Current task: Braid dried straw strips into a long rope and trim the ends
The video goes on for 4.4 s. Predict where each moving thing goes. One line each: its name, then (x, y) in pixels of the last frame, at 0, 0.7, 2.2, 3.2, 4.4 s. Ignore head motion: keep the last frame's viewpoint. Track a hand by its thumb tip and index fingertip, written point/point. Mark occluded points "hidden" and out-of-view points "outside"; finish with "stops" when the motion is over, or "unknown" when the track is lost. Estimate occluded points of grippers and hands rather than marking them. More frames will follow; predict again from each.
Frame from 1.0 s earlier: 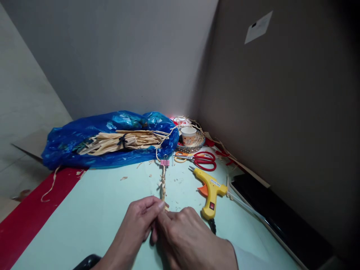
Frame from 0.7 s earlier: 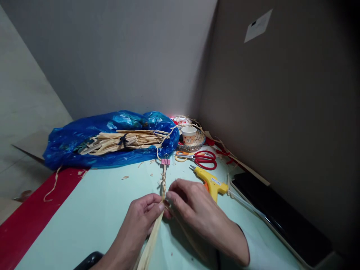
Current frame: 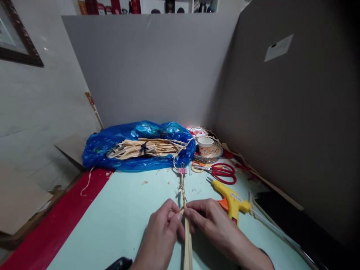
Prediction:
left hand: (184, 209)/(181, 220) (194, 233)/(193, 260) (191, 216)/(185, 223) (188, 219)/(187, 232) (192, 215)/(187, 222)
right hand: (185, 210)/(193, 230) (185, 213)/(189, 231) (191, 206)/(196, 224) (191, 215)/(197, 237) (188, 219)/(186, 231)

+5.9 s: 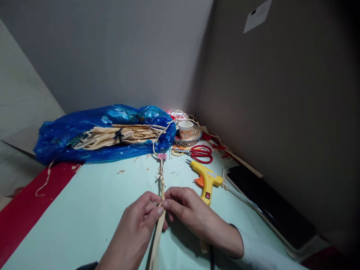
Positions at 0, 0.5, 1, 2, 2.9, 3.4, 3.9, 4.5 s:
left hand: (167, 202)/(164, 209) (164, 222)/(167, 234) (164, 199)/(163, 204) (164, 205)/(159, 221) (167, 208)/(168, 225) (160, 226)/(166, 232) (165, 227)/(169, 240) (168, 204)/(163, 205)
right hand: (163, 202)/(168, 213) (165, 204)/(165, 216) (163, 206)/(163, 208) (163, 229)/(160, 228) (163, 206)/(167, 223) (166, 204)/(167, 223) (165, 209)/(165, 225) (170, 211)/(168, 220)

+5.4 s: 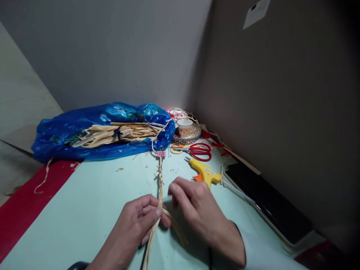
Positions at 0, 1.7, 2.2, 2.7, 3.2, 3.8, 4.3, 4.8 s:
left hand: (169, 205)/(165, 217) (157, 202)/(156, 222) (170, 207)/(163, 221) (169, 206)/(159, 223) (167, 210)/(162, 208) (166, 208)/(160, 216) unknown
right hand: (172, 188)/(172, 206) (161, 211)/(163, 218) (166, 217)/(173, 229) (159, 237)/(163, 248) (162, 209)/(161, 218) (160, 211)/(166, 219) (163, 217)/(167, 220) (160, 218)/(163, 219)

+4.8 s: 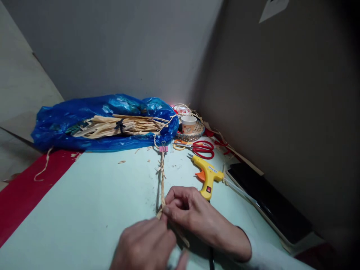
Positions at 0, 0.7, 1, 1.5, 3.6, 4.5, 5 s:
braided straw rope: (163, 173) (164, 170) (163, 168) (155, 170) (148, 133) (146, 136) (150, 133)
pink binder clip: (163, 149) (163, 149) (163, 149) (159, 148) hidden (160, 137) (162, 136)
left hand: (165, 224)/(168, 241) (168, 206)/(159, 215) (166, 207)/(154, 214) (151, 205)/(138, 212) (119, 117)/(117, 111) (115, 130)/(114, 127) (121, 119)/(119, 115)
right hand: (163, 210)/(166, 212) (166, 216)/(164, 200) (172, 173)/(171, 178) (161, 145)/(163, 143) unknown

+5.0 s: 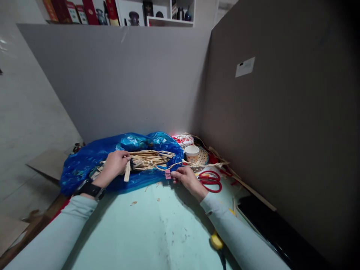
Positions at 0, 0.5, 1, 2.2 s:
left hand: (131, 159)/(130, 155) (140, 147)/(138, 141) (136, 160)/(134, 155) (135, 158)/(137, 160)
right hand: (170, 173)/(173, 179) (170, 170)/(173, 177) (169, 172)/(170, 176) (172, 180)/(176, 187)

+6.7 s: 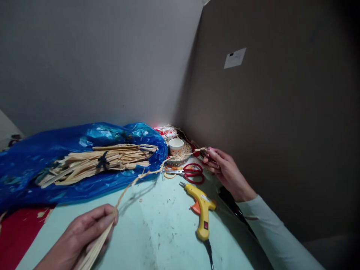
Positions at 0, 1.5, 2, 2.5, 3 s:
braided straw rope: (143, 175) (157, 157) (158, 159) (164, 162) (157, 159)
pink binder clip: hidden (163, 177) (159, 184) (160, 188) (155, 188)
left hand: (117, 212)/(115, 212) (154, 182)/(151, 190) (155, 184)/(152, 192) (158, 189)/(159, 196) (154, 184)/(154, 190)
right hand: (211, 150)/(210, 154) (163, 178)/(164, 173) (158, 180)/(161, 185) (160, 181)/(160, 189) (171, 182)/(168, 185)

